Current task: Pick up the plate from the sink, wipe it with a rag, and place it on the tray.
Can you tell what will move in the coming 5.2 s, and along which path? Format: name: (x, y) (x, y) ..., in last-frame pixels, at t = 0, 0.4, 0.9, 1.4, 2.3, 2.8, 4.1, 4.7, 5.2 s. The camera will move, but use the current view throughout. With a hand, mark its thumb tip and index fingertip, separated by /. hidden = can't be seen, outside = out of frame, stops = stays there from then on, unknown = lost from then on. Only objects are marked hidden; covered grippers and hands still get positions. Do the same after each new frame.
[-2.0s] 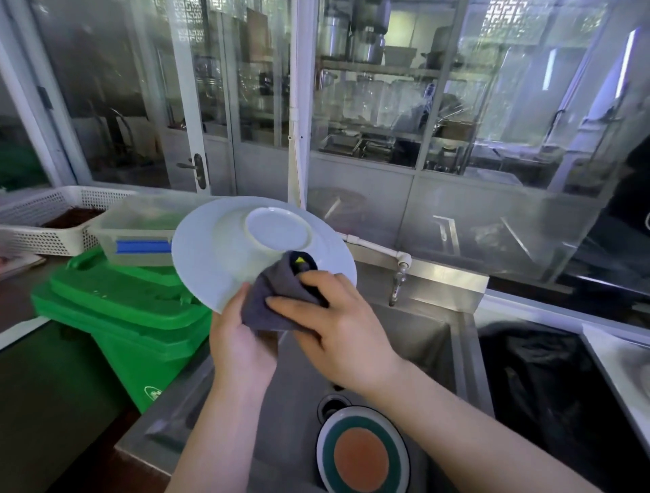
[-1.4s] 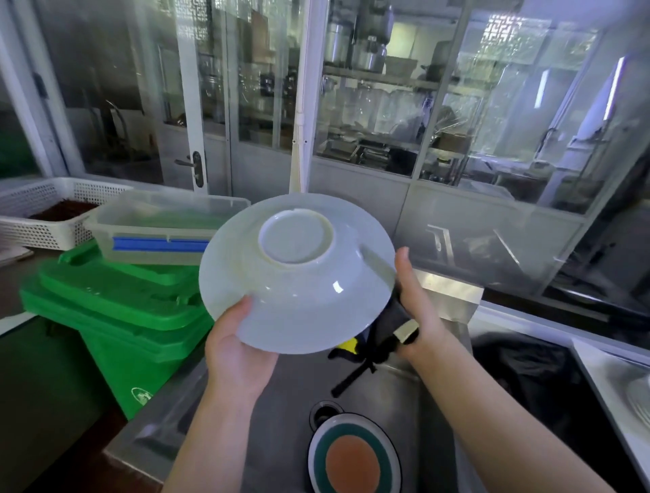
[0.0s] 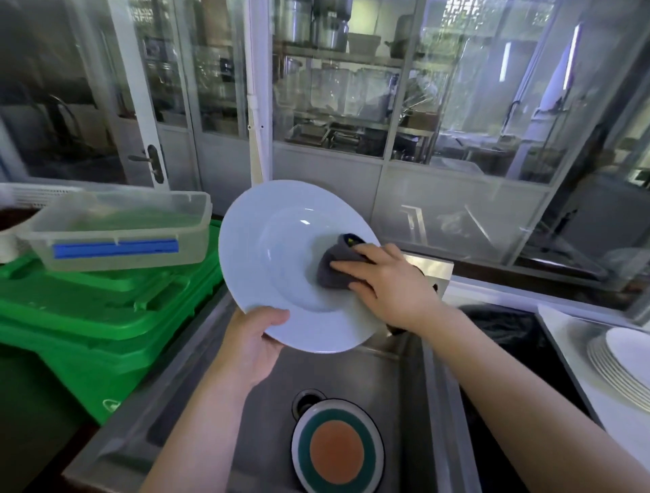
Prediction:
pale blue deep plate: (303, 266) (308, 282) (340, 303) (309, 290) (373, 341) (367, 356) outside outside outside
dark grey rag with yellow patch: (342, 263) (296, 272) (278, 261) (368, 264) (457, 451) (448, 464) (466, 481) stops
left hand: (288, 314)/(296, 275) (292, 334)/(303, 292) (313, 351)/(325, 316) (307, 347)/(302, 298) (370, 377)/(377, 336) (362, 398)/(368, 354) outside outside outside
right hand: (349, 280)/(332, 258) (316, 296)/(281, 271) (301, 269)/(267, 258) (383, 274)/(357, 256) (473, 462)/(451, 438) (446, 471)/(437, 434) outside outside outside

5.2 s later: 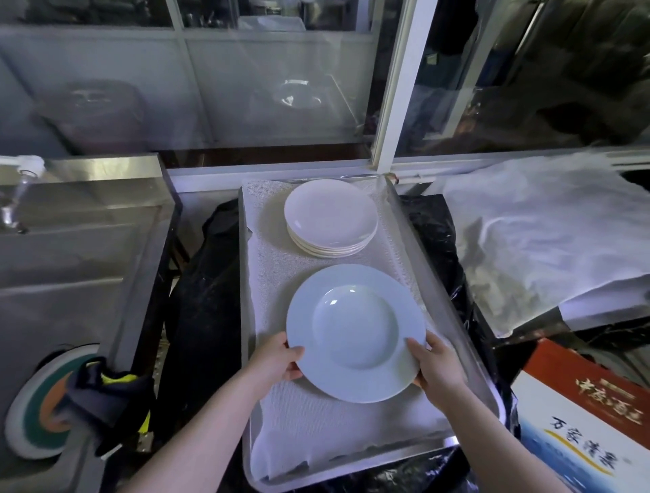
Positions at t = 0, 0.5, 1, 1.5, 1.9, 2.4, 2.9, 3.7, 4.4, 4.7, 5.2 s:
pale blue deep plate: (355, 332) (353, 330) (373, 309) stops
teal and orange plate: (55, 401) (55, 401) (55, 401) (55, 401) (55, 401) (55, 401) (63, 394) (47, 394) outside outside hidden
left hand: (303, 352)/(307, 339) (293, 344)/(284, 323) (193, 378)/(208, 332) outside outside outside (6, 402)/outside outside outside outside unknown
right hand: (408, 340)/(407, 328) (398, 359)/(415, 335) (283, 363)/(283, 334) (7, 436)/(7, 409) outside (75, 387)/(91, 381) (103, 403)/(120, 401) (90, 412)/(91, 402) outside outside unknown

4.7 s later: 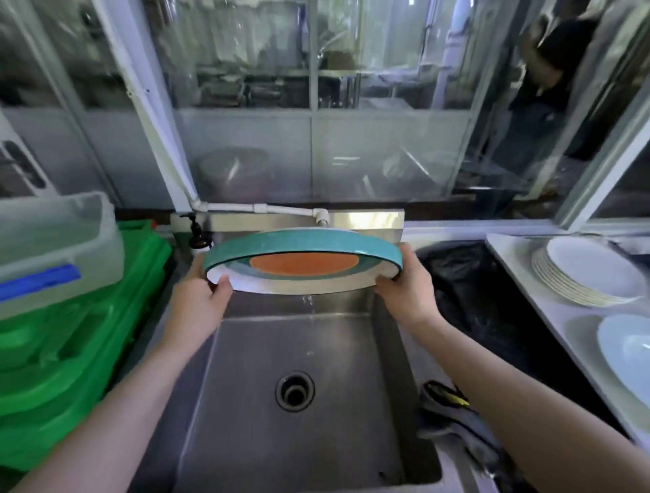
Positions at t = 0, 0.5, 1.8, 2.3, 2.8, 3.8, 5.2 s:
teal and orange plate: (303, 262) (326, 137) (180, 215) (221, 197) (220, 185) (321, 326) (358, 373)
dark grey rag with yellow patch: (457, 419) (457, 419) (457, 419) (457, 419) (457, 419) (457, 419) (450, 387)
left hand: (219, 279)/(206, 290) (144, 152)/(145, 100) outside outside outside (202, 336)/(209, 336) (289, 391)/(306, 410)
right hand: (384, 280)/(380, 258) (475, 140)/(495, 111) (575, 61)/(554, 55) (587, 107)/(585, 44) (502, 159)/(517, 97) (433, 314)/(415, 322) (458, 387)/(440, 358)

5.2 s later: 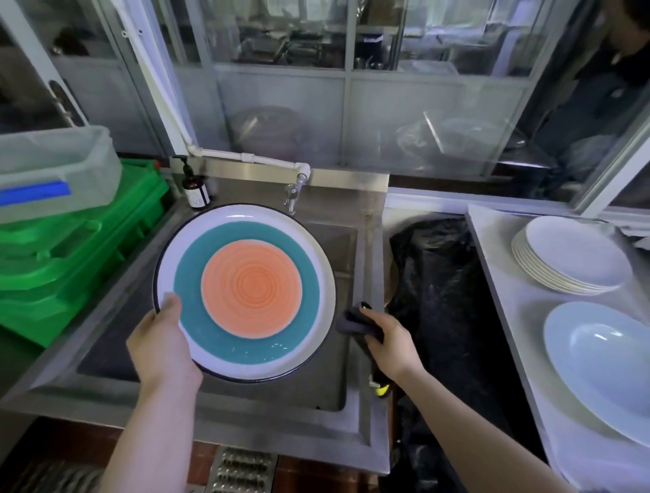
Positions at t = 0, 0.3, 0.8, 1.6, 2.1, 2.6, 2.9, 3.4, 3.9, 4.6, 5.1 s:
teal and orange plate: (247, 292) (229, 281) (215, 269) (200, 271) (207, 272) (198, 266) (199, 264) (190, 267) (188, 264) (183, 261) (174, 262)
dark grey rag with yellow patch: (364, 333) (340, 266) (247, 224) (190, 206) (231, 209) (167, 254) (168, 263) (232, 224) (148, 291) (160, 313) (252, 241)
left hand: (173, 290)/(182, 306) (156, 276)/(166, 302) (149, 265)/(163, 269) (136, 261)/(150, 269) (137, 261)/(153, 273) (117, 247)/(137, 250) (119, 249)/(137, 254) (109, 255)/(122, 294) (107, 256)/(124, 263) (105, 255)/(119, 261) (97, 253)/(103, 269)
right hand: (372, 335)/(362, 307) (345, 274)/(347, 241) (273, 212)/(265, 176) (221, 210)/(196, 174) (256, 209)/(242, 170) (170, 274)/(151, 243) (170, 287)/(140, 263) (252, 219)/(230, 186) (142, 311)/(124, 302) (164, 331)/(141, 324) (267, 237)/(251, 211)

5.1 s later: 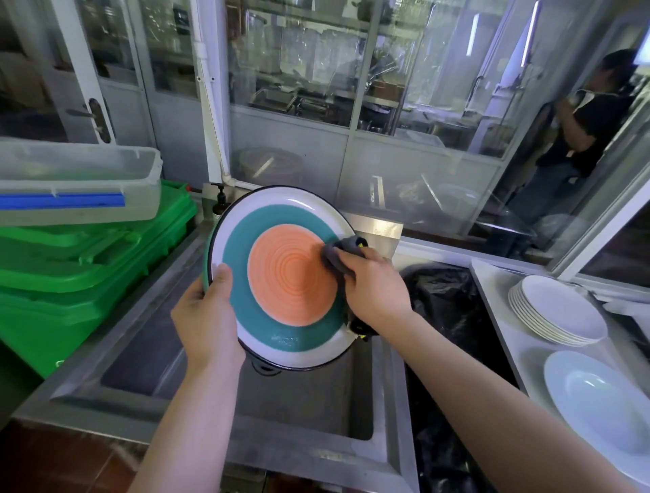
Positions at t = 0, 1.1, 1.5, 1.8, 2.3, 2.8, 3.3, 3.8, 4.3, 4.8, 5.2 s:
teal and orange plate: (287, 276) (271, 276) (264, 266) (261, 254) (284, 262) (277, 238) (299, 148) (311, 167) (321, 177) (317, 156) (298, 122)
dark grey rag with yellow patch: (347, 266) (360, 249) (291, 335) (325, 299) (260, 287) (337, 273) (337, 160) (356, 214) (398, 242) (401, 249) (375, 227)
left hand: (221, 262)/(237, 276) (204, 263)/(216, 270) (207, 258)/(216, 258) (201, 254)/(206, 255) (220, 255)/(234, 256) (225, 229)/(232, 236) (270, 142)/(264, 94) (284, 173)/(311, 151) (234, 148)/(264, 166) (250, 124)/(246, 113) (250, 104)/(225, 81)
right hand: (346, 265)/(332, 242) (357, 282)/(348, 273) (303, 346)/(271, 340) (330, 309)/(303, 301) (276, 301)/(246, 309) (336, 260)/(328, 237) (397, 96)/(351, 107) (361, 141)/(354, 152) (406, 166)/(390, 158) (426, 165)/(395, 191) (392, 205)/(395, 194)

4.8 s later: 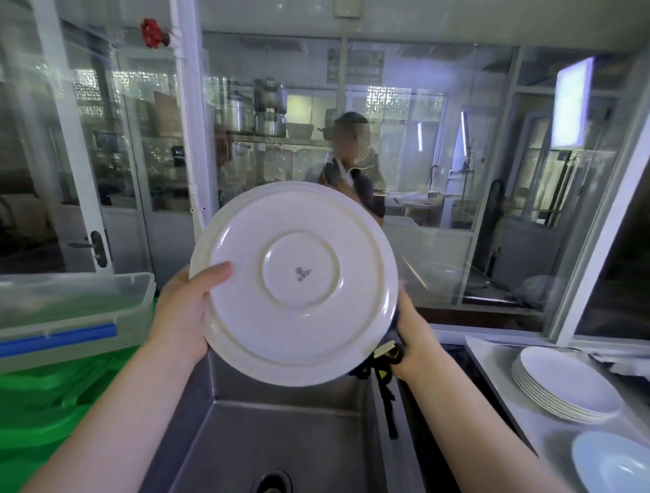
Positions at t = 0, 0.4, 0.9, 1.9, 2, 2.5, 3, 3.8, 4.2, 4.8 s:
teal and orange plate: (295, 283) (274, 267) (280, 273) (278, 330) (276, 325) (258, 328) (245, 333) (270, 237) (286, 261) (299, 265)
dark grey rag with yellow patch: (384, 356) (357, 334) (328, 335) (285, 264) (291, 261) (279, 297) (323, 310) (349, 310) (360, 288) (375, 262)
left hand: (234, 270)/(231, 258) (234, 258)/(212, 250) (251, 265)/(230, 258) (274, 295)/(267, 303) (286, 309)/(266, 300) (273, 313)/(251, 308) (245, 324)/(226, 308) (211, 285)/(212, 264) (287, 279)/(277, 181) (307, 256)/(279, 224)
right hand: (389, 277)/(369, 300) (369, 312)/(369, 300) (320, 332)/(337, 287) (264, 285)/(253, 255) (274, 261)/(269, 246) (259, 264)/(244, 251) (305, 232)/(292, 249) (327, 264)/(346, 237) (319, 273)/(339, 232) (321, 252)/(339, 199)

